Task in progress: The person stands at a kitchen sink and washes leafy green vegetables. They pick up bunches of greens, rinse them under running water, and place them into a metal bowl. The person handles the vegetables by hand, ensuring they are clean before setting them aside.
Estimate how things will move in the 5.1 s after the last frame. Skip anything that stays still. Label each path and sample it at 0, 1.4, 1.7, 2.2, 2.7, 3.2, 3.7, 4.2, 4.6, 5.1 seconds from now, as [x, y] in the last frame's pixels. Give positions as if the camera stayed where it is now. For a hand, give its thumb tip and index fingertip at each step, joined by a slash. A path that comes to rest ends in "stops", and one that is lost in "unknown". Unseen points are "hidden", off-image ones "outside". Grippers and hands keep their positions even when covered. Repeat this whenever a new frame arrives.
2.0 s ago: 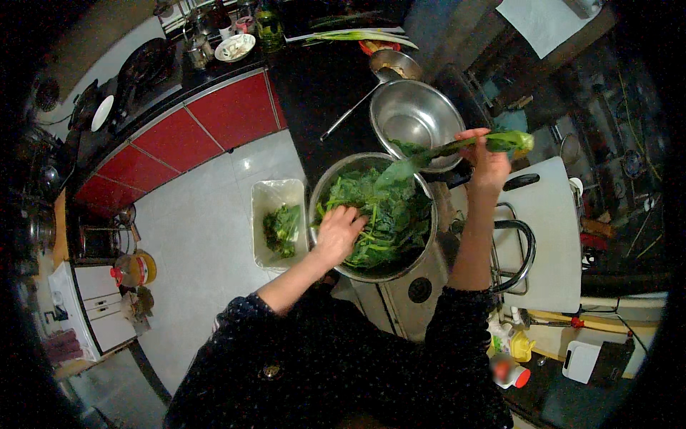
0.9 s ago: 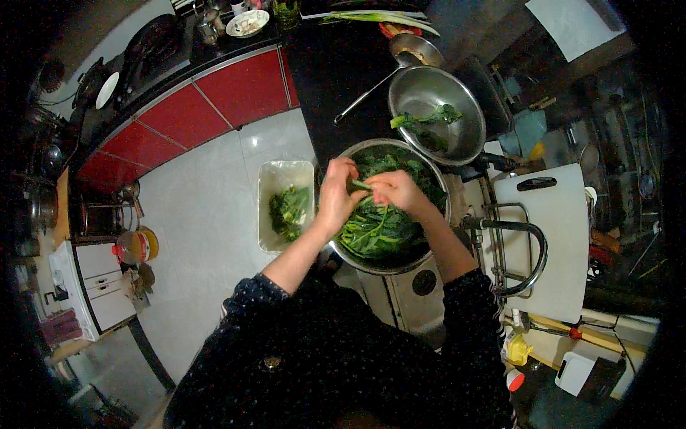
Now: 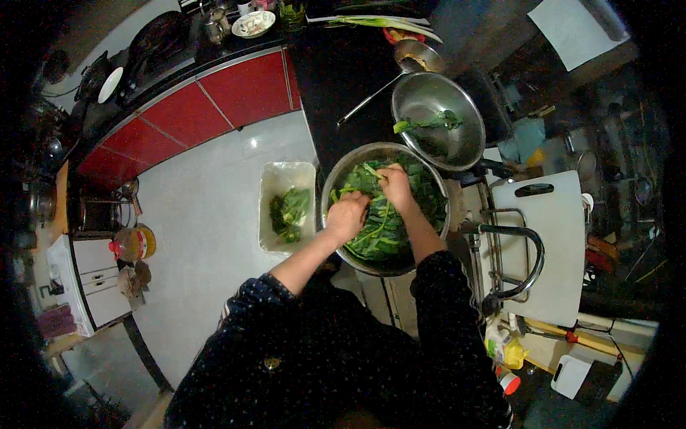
leafy green stalk: [377, 177] [413, 173] [448, 168] [470, 157] [431, 138] [431, 138] [431, 138] [431, 138] hidden hidden
leafy green stalk: hidden hidden hidden hidden hidden [364, 177] [372, 173] [374, 174] [415, 165] [394, 181]
left hand: [363, 214]/[366, 203] [369, 213]/[368, 185] [362, 224]/[362, 204] [362, 228]/[363, 216] [360, 233]/[365, 222] [360, 232]/[364, 222] [358, 231]/[363, 221] [358, 232]/[362, 223] [357, 230]/[363, 219] [369, 226]/[370, 210]
right hand: [381, 178]/[380, 172] [437, 160]/[432, 161] [477, 152]/[470, 151] [500, 136]/[494, 132] [394, 158]/[390, 152] [366, 181]/[367, 176] [380, 168]/[381, 162] [384, 175]/[385, 170] [449, 141]/[444, 138] [405, 170]/[403, 168]

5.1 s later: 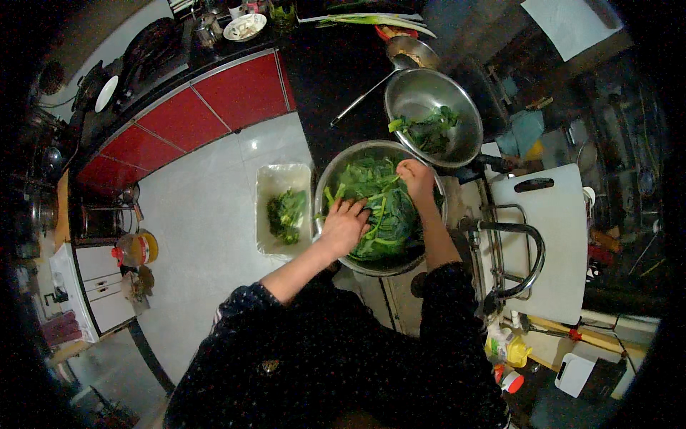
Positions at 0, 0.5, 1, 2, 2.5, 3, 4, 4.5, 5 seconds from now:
leafy green stalk: [392, 180] [439, 143] [429, 136] hidden hidden hidden hidden hidden hidden
leafy green stalk: hidden hidden [365, 202] [368, 172] [369, 173] [412, 154] [411, 158] [461, 104] [433, 120]
left hand: [366, 226]/[367, 210] [366, 245]/[373, 232] [366, 251]/[372, 241] [358, 233]/[356, 225] [358, 231]/[357, 222] [357, 230]/[357, 223] [367, 204]/[369, 185] [359, 233]/[361, 219] [358, 240]/[365, 226]
right hand: [402, 168]/[401, 167] [464, 140]/[460, 136] [372, 203]/[367, 195] [372, 171]/[369, 166] [368, 175]/[371, 171] [422, 151]/[419, 146] [417, 150]/[423, 151] [475, 102]/[479, 96] [353, 194]/[350, 186]

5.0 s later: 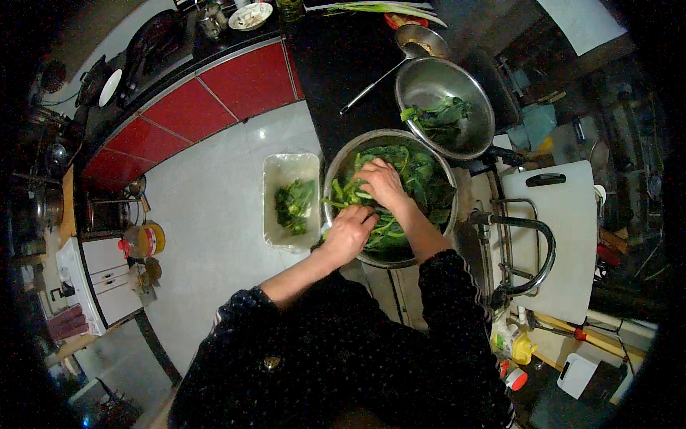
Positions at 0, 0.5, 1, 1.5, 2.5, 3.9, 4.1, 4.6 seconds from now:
leafy green stalk: [357, 184] [377, 160] [381, 166] [401, 158] [446, 122] hidden hidden hidden
leafy green stalk: hidden hidden hidden hidden [365, 192] [436, 160] [423, 158] [385, 170]
left hand: [368, 232]/[375, 218] [355, 200]/[359, 187] [374, 194]/[372, 172] [362, 206]/[366, 192] [368, 235]/[376, 224] [388, 215]/[391, 189] [385, 230]/[391, 208] [383, 229]/[389, 207]
right hand: [363, 185]/[360, 177] [395, 158]/[399, 154] [393, 176]/[389, 168] [414, 165]/[415, 168] [372, 196]/[370, 188] [457, 153]/[455, 147] [435, 150]/[435, 146] [379, 177]/[380, 173]

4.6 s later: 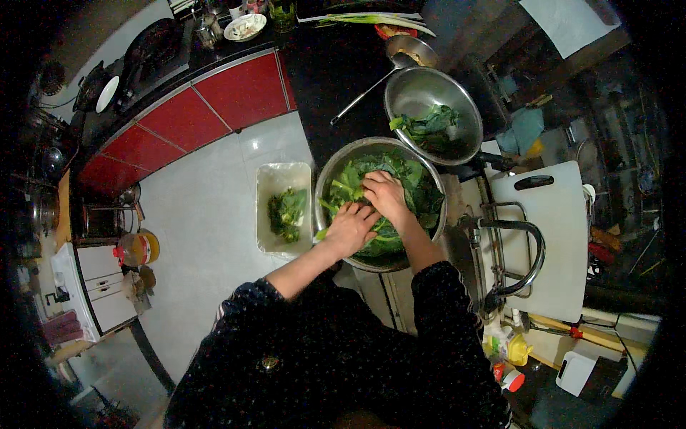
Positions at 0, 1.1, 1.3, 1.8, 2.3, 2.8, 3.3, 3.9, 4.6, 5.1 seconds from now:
leafy green stalk: [375, 177] [458, 129] [449, 116] [440, 123] [440, 123] [440, 123] hidden hidden hidden hidden
bunch of leafy greens: hidden hidden hidden hidden [371, 178] [391, 166] [386, 174] [386, 161] [372, 170] [375, 175]
left hand: [374, 235]/[379, 213] [372, 235]/[379, 214] [374, 235]/[380, 215] [371, 236]/[377, 220] [370, 234]/[375, 221] [361, 191]/[348, 161] [344, 200]/[347, 191] [359, 194]/[364, 175] [368, 211]/[367, 203] [366, 176]/[363, 178]
right hand: [369, 184]/[370, 180] [478, 117]/[481, 127] [465, 109]/[470, 108] [372, 166]/[372, 159] [374, 185]/[376, 170] [408, 175]/[413, 158] [409, 190]/[410, 178] [401, 155]/[399, 148] [381, 165]/[380, 161] [378, 177]/[376, 168]

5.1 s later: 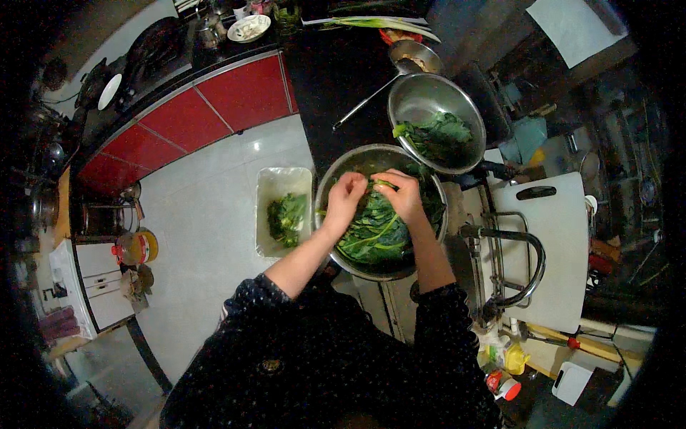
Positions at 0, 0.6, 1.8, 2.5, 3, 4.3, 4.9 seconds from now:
bunch of leafy greens: [375, 183] [370, 186] [394, 187] hidden hidden hidden hidden
bunch of leafy greens: hidden hidden hidden [357, 189] [369, 182] [366, 183] [381, 167]
left hand: [366, 184]/[363, 186] [366, 218]/[366, 207] [366, 224]/[367, 213] [368, 234]/[369, 220] [369, 232]/[370, 218] [365, 218]/[367, 209] [363, 217]/[363, 194]
right hand: [378, 186]/[376, 176] [378, 179]/[374, 174] [413, 169]/[414, 162] [360, 184]/[355, 178] [384, 167]/[378, 159] [366, 176]/[361, 167] [382, 151]/[382, 146]

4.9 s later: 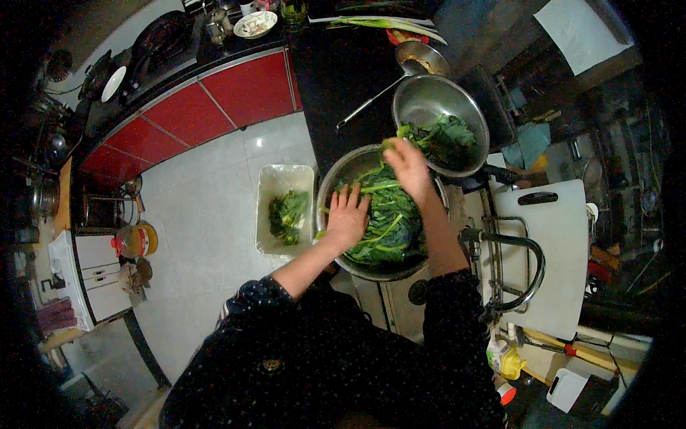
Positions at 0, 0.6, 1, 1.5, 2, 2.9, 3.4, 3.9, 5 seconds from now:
bunch of leafy greens: [386, 167] [374, 191] [422, 162] [391, 184] [414, 171] [488, 159] [448, 137] stops
leafy green stalk: hidden hidden hidden hidden hidden hidden hidden [357, 192] [375, 187]
left hand: [366, 217]/[367, 194] [368, 219]/[366, 205] [363, 218]/[366, 199] [382, 218]/[379, 193] [378, 228]/[377, 203] [371, 234]/[372, 216] [367, 239]/[372, 226] [366, 237]/[371, 228] [368, 208]/[369, 200]
right hand: [387, 151]/[388, 147] [362, 183]/[361, 177] [451, 145]/[446, 137] [394, 178]/[391, 177] [428, 158]/[420, 159] [521, 138]/[510, 136] [413, 156]/[411, 146] [361, 194]/[356, 186] [379, 191]/[376, 179]

